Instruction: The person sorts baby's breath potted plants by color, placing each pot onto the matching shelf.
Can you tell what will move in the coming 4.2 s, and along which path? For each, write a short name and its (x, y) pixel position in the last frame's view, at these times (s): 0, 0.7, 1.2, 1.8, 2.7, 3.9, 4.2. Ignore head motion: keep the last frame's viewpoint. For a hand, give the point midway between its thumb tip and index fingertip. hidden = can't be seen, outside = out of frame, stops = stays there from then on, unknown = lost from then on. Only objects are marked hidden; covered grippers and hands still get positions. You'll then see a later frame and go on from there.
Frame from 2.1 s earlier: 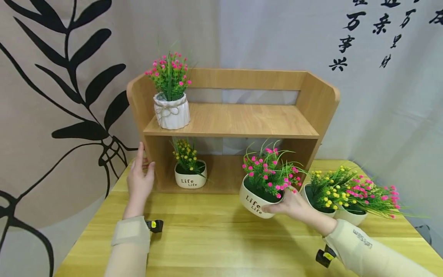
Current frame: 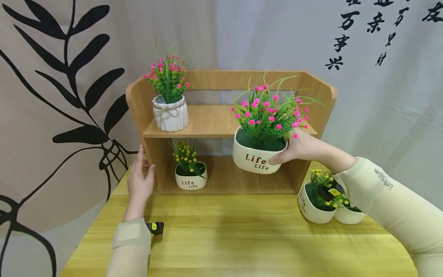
cream oval pot with pink flowers: (262, 140) (248, 108) (238, 98) (232, 96) (232, 102) (227, 103) (226, 103)
right hand: (269, 157) (251, 115) (246, 106) (238, 99) (236, 103) (233, 102) (231, 103)

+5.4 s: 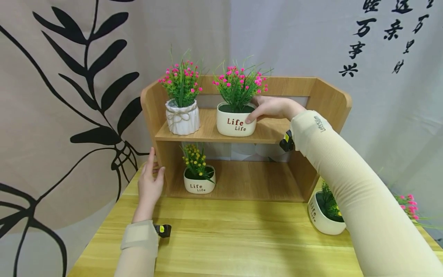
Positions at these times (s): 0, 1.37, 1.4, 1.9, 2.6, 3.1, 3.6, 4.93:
cream oval pot with yellow flowers: (325, 211) (325, 211) (325, 211) (325, 211) (325, 211) (325, 211) (325, 211) (331, 201)
right hand: (241, 111) (251, 109) (252, 110) (283, 134) (279, 216) (310, 225) (336, 224) (324, 210)

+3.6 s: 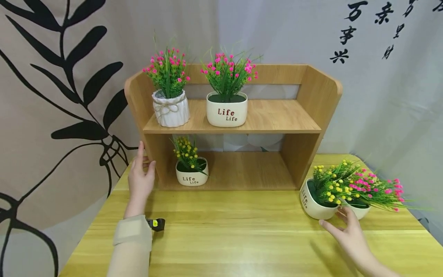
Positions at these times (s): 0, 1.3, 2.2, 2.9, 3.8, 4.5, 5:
cream oval pot with yellow flowers: (323, 192) (323, 191) (315, 194) (307, 197) (270, 206) (251, 210) (244, 197)
right hand: (326, 211) (315, 198) unknown

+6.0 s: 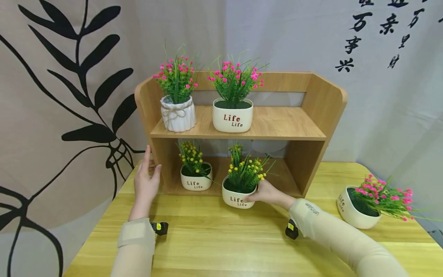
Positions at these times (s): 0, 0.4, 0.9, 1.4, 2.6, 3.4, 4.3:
cream oval pot with yellow flowers: (242, 182) (240, 180) (240, 176) (240, 173) (239, 169) stops
right hand: (239, 191) (240, 193) (241, 191) (240, 187) (244, 183) (261, 175) (312, 175)

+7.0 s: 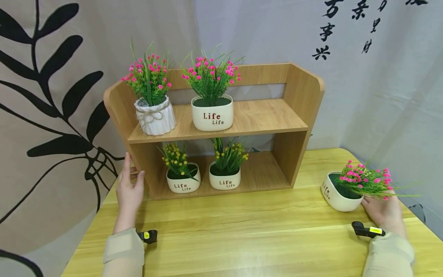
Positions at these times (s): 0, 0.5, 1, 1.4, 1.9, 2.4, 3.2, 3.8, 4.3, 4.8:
cream oval pot with leaning pink flowers: (347, 188) (347, 188) (344, 187) (340, 187) (342, 182) (345, 183) (348, 169) (345, 158) (332, 160) (310, 164)

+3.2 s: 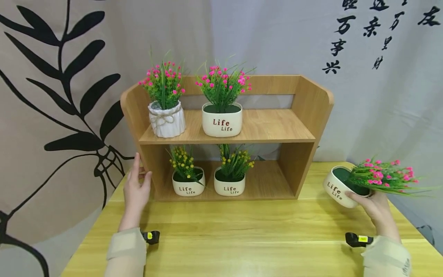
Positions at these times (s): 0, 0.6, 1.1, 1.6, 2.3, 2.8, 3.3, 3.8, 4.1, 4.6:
cream oval pot with leaning pink flowers: (354, 182) (352, 171) (338, 172) (316, 175) (305, 170) (307, 150) (302, 124) (292, 109) (284, 108) (283, 109)
right hand: (349, 180) (350, 175) (338, 172) (315, 176) (300, 170) (304, 144) (298, 123) (288, 114) (284, 111) (280, 114)

